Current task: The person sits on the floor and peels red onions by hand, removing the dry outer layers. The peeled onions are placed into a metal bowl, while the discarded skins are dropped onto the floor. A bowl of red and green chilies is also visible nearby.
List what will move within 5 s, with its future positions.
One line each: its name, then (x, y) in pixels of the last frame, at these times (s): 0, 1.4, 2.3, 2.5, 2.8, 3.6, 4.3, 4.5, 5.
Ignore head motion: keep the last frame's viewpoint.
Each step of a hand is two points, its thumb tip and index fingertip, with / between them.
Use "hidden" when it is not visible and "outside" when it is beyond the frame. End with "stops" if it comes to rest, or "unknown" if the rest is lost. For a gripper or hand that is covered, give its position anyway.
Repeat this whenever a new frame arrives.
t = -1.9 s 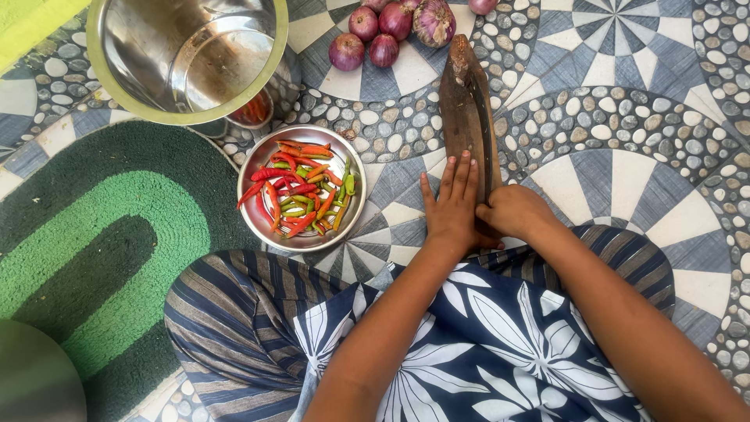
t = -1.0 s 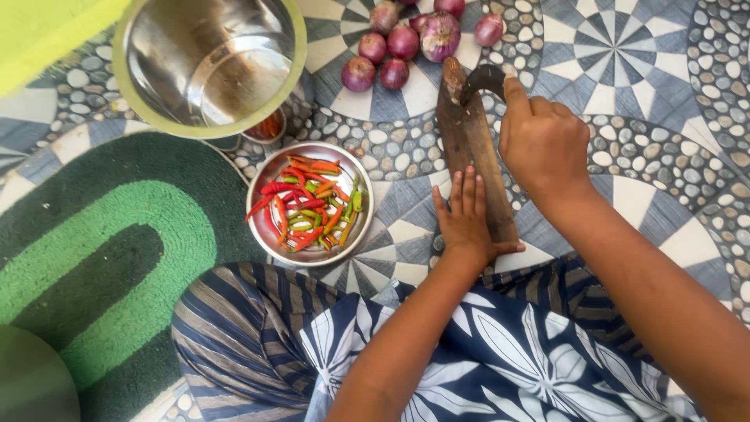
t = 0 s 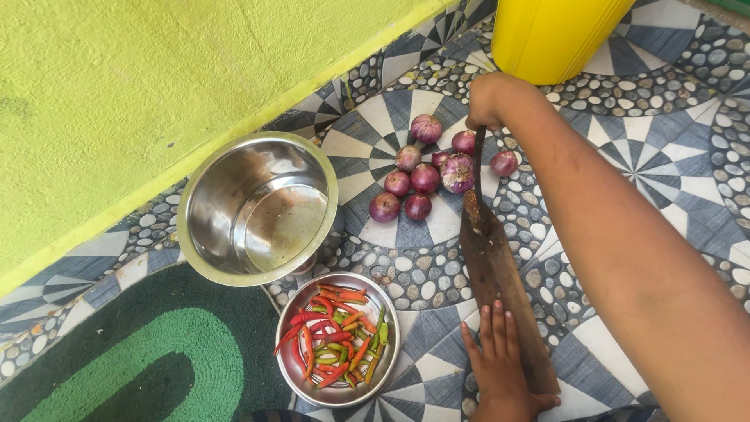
curved blade cutter with wooden base: (485, 243) (498, 377) (491, 341) stops
large pale purple onion: (457, 172) (457, 172) (501, 190) (537, 199) (516, 236) (458, 264) (476, 271) (512, 245) (501, 247)
left hand: (555, 407)/(505, 312) (539, 418)/(513, 366) (425, 227)/(428, 196) (431, 251)/(416, 206) (459, 264)/(443, 243) (466, 276)/(438, 241) (465, 297)/(423, 230) (439, 308)/(420, 224) (449, 277)/(424, 235)
right hand: (476, 127)/(491, 126) (483, 202)/(487, 204) (488, 214)/(499, 171) (543, 204)/(526, 181) (546, 222)/(506, 217) (476, 251)/(457, 238) (484, 316)/(472, 232) (547, 259)/(492, 220) (517, 269)/(495, 217)

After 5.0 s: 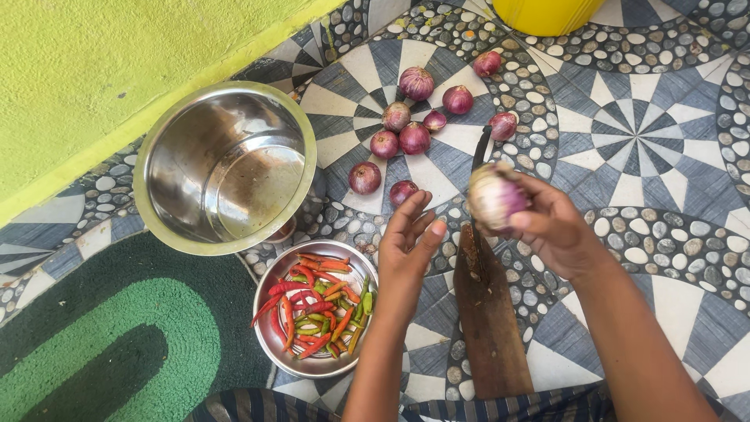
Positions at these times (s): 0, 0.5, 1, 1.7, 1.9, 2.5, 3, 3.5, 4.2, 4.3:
large pale purple onion: (498, 198) (463, 225) (447, 227) (442, 224) (441, 224) (412, 221) (406, 218) (461, 229) (410, 195) (328, 165)
left hand: (446, 228)/(420, 191) (449, 252)/(441, 194) (479, 257)/(432, 198) (475, 256)/(422, 197) (475, 256)/(420, 196) (445, 239)/(384, 203) (436, 238)/(376, 203) (483, 266)/(446, 205) (439, 223)/(378, 183) (364, 185)/(297, 162)
right hand: (515, 217)/(492, 170) (453, 260)/(470, 188) (516, 188)/(498, 189) (576, 160)/(495, 173) (591, 155)/(498, 171) (516, 202)/(508, 177) (506, 198)/(497, 188) (505, 203)/(492, 208) (530, 192)/(511, 212) (539, 184)/(521, 200)

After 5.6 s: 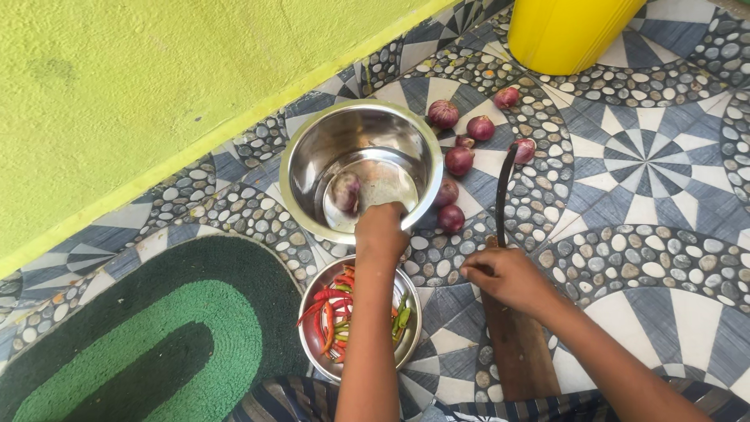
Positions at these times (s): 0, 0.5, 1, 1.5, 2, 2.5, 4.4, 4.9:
large steel bowl: (361, 171) (355, 162) (354, 214) stops
dark red onion: (451, 218) (455, 213) (459, 208) (463, 201) (445, 203) (461, 207) hidden (458, 210)
left hand: (399, 229)/(405, 217) (400, 222)/(396, 198) (465, 216)/(446, 197) (462, 221)/(447, 192) (446, 212)/(430, 195) (444, 209)/(454, 201) (440, 207)/(433, 195) (450, 207)/(446, 196)
right hand: (464, 274)/(464, 269) (461, 224)/(457, 199) (473, 216)/(460, 197) (480, 213)/(466, 188) (470, 215)/(464, 198) (448, 231)/(446, 187) (461, 210)/(468, 202) (453, 212)/(458, 205)

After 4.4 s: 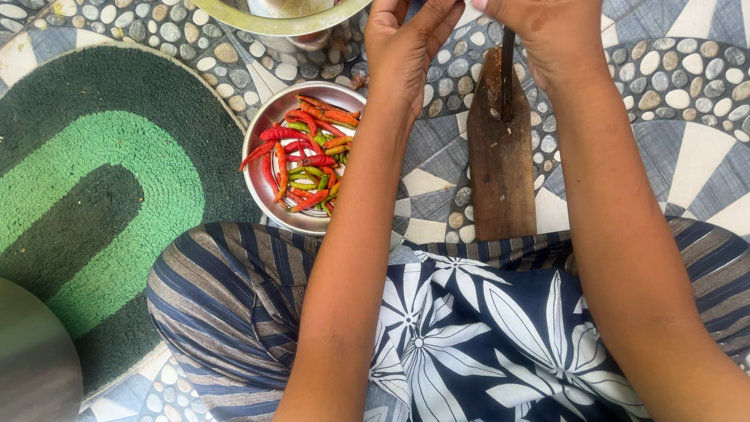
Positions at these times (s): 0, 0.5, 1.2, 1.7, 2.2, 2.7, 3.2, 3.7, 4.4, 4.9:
dark red onion: hidden outside outside outside outside outside (467, 54) (475, 79) (466, 36) (467, 33)
left hand: outside outside outside (481, 15)/outside (514, 39)/outside (499, 11)/outside (485, 62)/(480, 45) (473, 100)/(468, 58) (460, 66)/(443, 15) (467, 45)/(449, 18)
right hand: (480, 5)/outside (469, 6)/outside (471, 13)/outside (477, 23)/outside unknown

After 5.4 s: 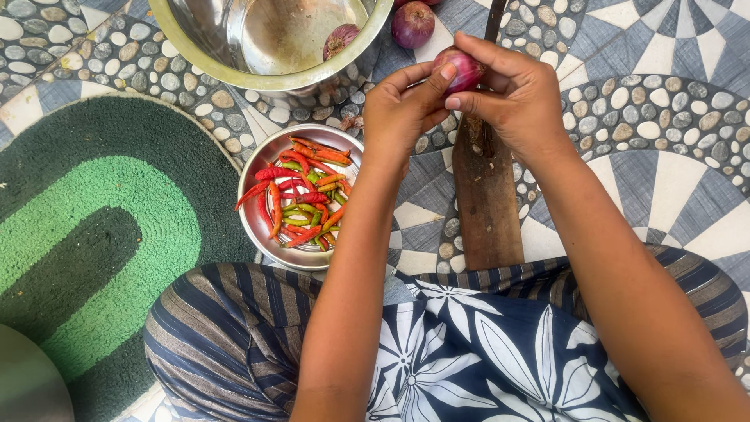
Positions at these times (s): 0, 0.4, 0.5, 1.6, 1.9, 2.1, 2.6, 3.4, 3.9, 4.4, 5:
dark red onion: (459, 69) (444, 75) (447, 72) (384, 73) (368, 73) (397, 106) (461, 67) outside stops
pinkish red onion: (412, 25) (412, 25) (412, 25) (412, 25) (412, 25) (412, 25) (412, 25) (412, 25) (398, 42) (488, 72) (451, 59)
left hand: (445, 70)/(443, 65) (438, 72)/(426, 67) (440, 72)/(427, 65) (437, 54)/(425, 59) (422, 130)/(391, 68) (406, 129)/(399, 96) (447, 96)/(444, 46) (313, 16)/(351, 15) (344, 19)/(354, 19) (496, 98)/(467, 51) (465, 80)/(433, 40)
right hand: (449, 100)/(457, 37) (468, 78)/(472, 56) (473, 74)/(477, 53) (529, 23)/(513, 45) (546, 19)/(534, 14) (523, 38)/(518, 24) (486, 67)/(478, 50) (443, 78)/(441, 66) (398, 54)/(401, 16) (493, 97)/(501, 42) (465, 89)/(477, 35)

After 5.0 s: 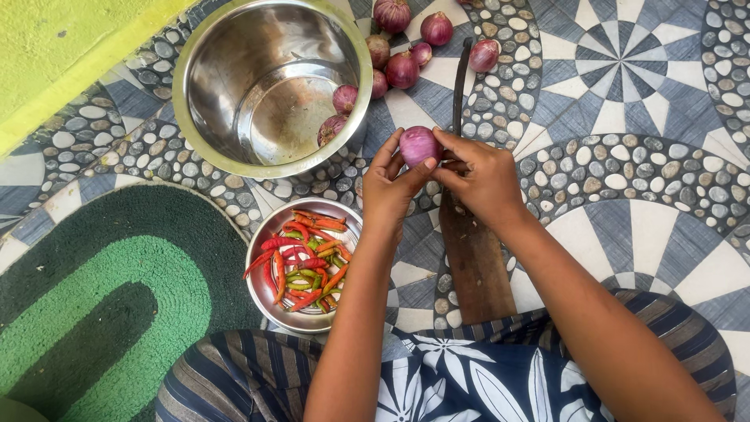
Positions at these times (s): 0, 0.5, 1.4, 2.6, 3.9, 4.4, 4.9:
pinkish red onion: (420, 147) (418, 145) (424, 154) (414, 160) (408, 166) (413, 175) (411, 178)
left hand: (432, 162)/(405, 130) (424, 156)/(403, 131) (435, 161)/(414, 133) (429, 165)/(428, 151) (433, 165)/(412, 144) (389, 149)/(422, 170) (409, 151)/(425, 168)
right hand: (433, 170)/(437, 129) (437, 165)/(441, 130) (428, 183)/(432, 133) (427, 185)/(425, 135) (439, 165)/(438, 147) (421, 200)/(416, 146) (425, 194)/(421, 156)

